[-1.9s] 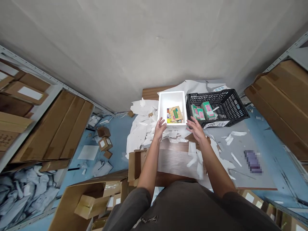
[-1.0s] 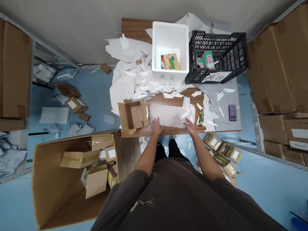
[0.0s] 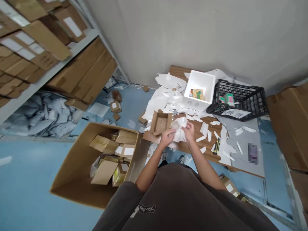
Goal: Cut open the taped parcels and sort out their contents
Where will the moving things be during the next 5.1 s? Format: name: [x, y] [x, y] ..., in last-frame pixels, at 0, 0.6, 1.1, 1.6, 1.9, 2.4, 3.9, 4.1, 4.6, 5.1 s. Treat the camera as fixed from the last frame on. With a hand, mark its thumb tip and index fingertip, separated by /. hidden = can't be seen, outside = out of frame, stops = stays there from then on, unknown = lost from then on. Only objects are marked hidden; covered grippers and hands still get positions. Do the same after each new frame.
white wrapping sheet: [179, 128] [159, 122] [164, 126] [227, 152] outside hidden hidden hidden hidden hidden
small open cardboard box: [161, 123] [158, 122] [164, 126] [228, 154] outside outside hidden hidden hidden hidden
left hand: [176, 135]/[177, 132] [159, 135]/[158, 133] [161, 138]/[163, 140] [221, 168]/[221, 167] outside [274, 229]/[285, 230] [115, 190]/[105, 184] [118, 185]/[107, 180] [114, 181]/[103, 179] [107, 174]/[100, 170]
right hand: [181, 126]/[185, 124] [160, 127]/[161, 125] [168, 141]/[169, 134] [228, 173]/[234, 167] outside outside [124, 171]/[115, 162] [120, 168]/[110, 159] [117, 172]/[104, 170] [118, 166]/[105, 165]

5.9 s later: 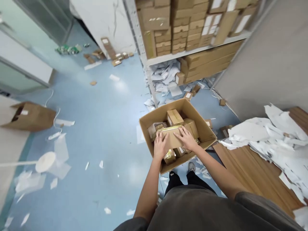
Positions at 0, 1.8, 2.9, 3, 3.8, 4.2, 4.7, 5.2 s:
cardboard parcel with yellowish tape: [171, 137] [282, 186] [297, 196] [290, 195] [299, 206] [288, 201] [293, 199] [284, 193]
left hand: [167, 148]/[168, 133] [266, 185]/[276, 180] [282, 190]/[288, 186] [273, 192]/[280, 191] [298, 193]/[294, 184] [290, 189]/[286, 183] [284, 203]/[289, 191] [281, 187]/[280, 178]
right hand: [184, 144]/[174, 132] [274, 199]/[282, 193] [296, 209]/[287, 206] [280, 204]/[279, 203] outside [305, 211]/[300, 207] [289, 211]/[289, 203] [307, 209]/outside

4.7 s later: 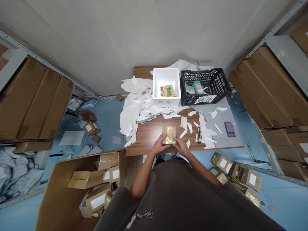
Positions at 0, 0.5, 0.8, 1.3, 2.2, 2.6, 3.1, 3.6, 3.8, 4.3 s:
yellow and black utility knife: [199, 134] [199, 134] [199, 134] [199, 134] [199, 134] [199, 134] [199, 134] [179, 129] [171, 127] [169, 129]
left hand: [169, 146]/[166, 133] [166, 132]/[163, 126] [168, 148]/[167, 136] [167, 128]/[166, 123] [167, 140]/[165, 126] [168, 142]/[166, 125] stops
right hand: [174, 144]/[172, 138] [179, 128]/[180, 123] [174, 146]/[173, 137] [178, 124]/[178, 120] [175, 133]/[174, 125] [190, 135]/[190, 129] [199, 138]/[200, 136] unknown

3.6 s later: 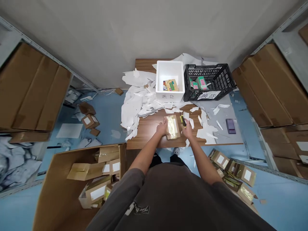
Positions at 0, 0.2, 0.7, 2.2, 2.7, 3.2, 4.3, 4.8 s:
yellow and black utility knife: [181, 124] [173, 122] [171, 123] [185, 127] [184, 128] [184, 136] [182, 135] [181, 136]
left hand: [170, 136]/[168, 119] [170, 137]/[168, 119] [170, 136]/[168, 119] [174, 139]/[178, 132] [172, 138]/[176, 129] [171, 138]/[174, 130] stops

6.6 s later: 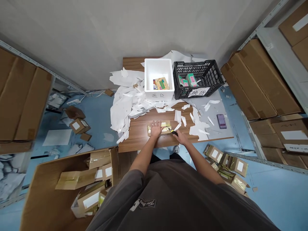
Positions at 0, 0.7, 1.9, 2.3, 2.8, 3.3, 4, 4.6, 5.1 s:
cardboard parcel with yellowish tape: [160, 128] [160, 129] [152, 130] [152, 130] [153, 130] [153, 130] [152, 129] [152, 129] [153, 132]
yellow and black utility knife: [175, 133] [182, 130] [168, 129] [168, 133] [168, 134] [168, 137] [167, 139] [168, 137] [167, 135]
left hand: [165, 129]/[161, 121] [165, 127]/[162, 122] [158, 138]/[160, 132] [157, 140]/[159, 129] [158, 139]/[159, 129] [158, 140]/[159, 129] [158, 139]/[159, 130] [157, 134]/[156, 122] [159, 131]/[157, 126]
right hand: [174, 134]/[175, 132] [180, 131]/[182, 129] [162, 129]/[165, 128] [165, 133]/[168, 135] [164, 136]/[170, 137] [164, 136]/[169, 139] [163, 139]/[169, 142] [168, 136]/[169, 142] [165, 137]/[167, 135]

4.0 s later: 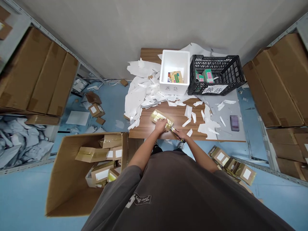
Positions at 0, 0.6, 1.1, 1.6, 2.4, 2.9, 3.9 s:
left hand: [166, 131]/[168, 122] [165, 126]/[166, 115] [168, 124]/[166, 118] [168, 123]/[165, 118] [164, 124]/[162, 121] [165, 125]/[164, 124] unknown
right hand: [172, 131]/[177, 136] [177, 130]/[176, 135] [174, 130]/[175, 129] [176, 128]/[178, 129] [178, 126]/[175, 123] [177, 124]/[176, 119] [171, 120]/[170, 122]

